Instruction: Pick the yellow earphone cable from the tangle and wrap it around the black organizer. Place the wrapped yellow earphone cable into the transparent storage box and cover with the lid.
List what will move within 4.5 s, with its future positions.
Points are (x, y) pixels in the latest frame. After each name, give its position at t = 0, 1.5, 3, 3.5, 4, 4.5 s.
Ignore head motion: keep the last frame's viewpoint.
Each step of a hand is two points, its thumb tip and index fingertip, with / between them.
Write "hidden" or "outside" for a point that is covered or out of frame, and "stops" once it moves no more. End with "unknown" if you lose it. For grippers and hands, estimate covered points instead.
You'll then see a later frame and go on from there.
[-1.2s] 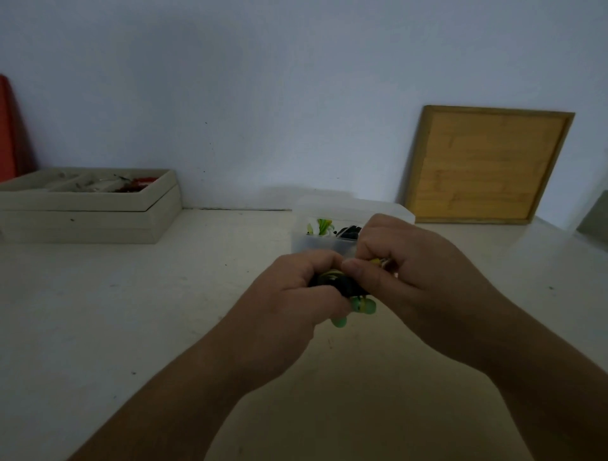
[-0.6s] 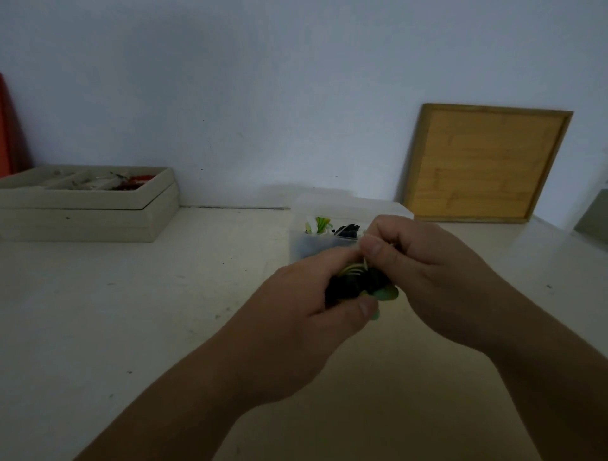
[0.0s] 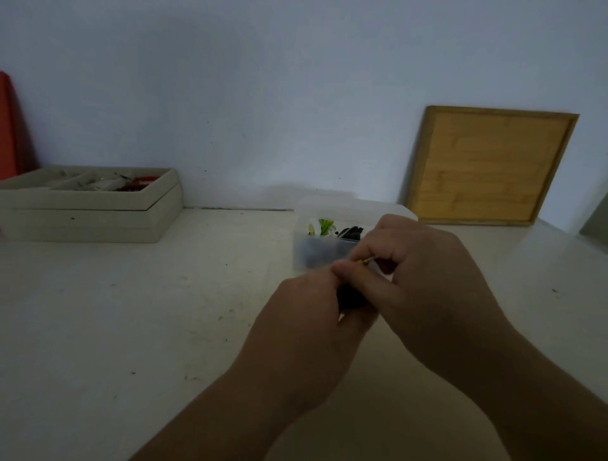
black organizer wrapped with yellow earphones: (352, 293) (340, 252) (359, 238) (389, 222) (394, 234) hidden
transparent storage box lid: (353, 211) (353, 211) (353, 211) (367, 181) (368, 200) (352, 216)
left hand: (378, 296)/(374, 315) (325, 251)/(345, 244) (360, 229)/(359, 223) (401, 227)/(387, 209) (370, 239)/(380, 204) (300, 218)/(308, 208)
right hand: (327, 260)/(342, 275) (349, 259)/(335, 224) (425, 247)/(406, 199) (422, 250)/(414, 185) (422, 243)/(430, 175) (395, 261)/(390, 213)

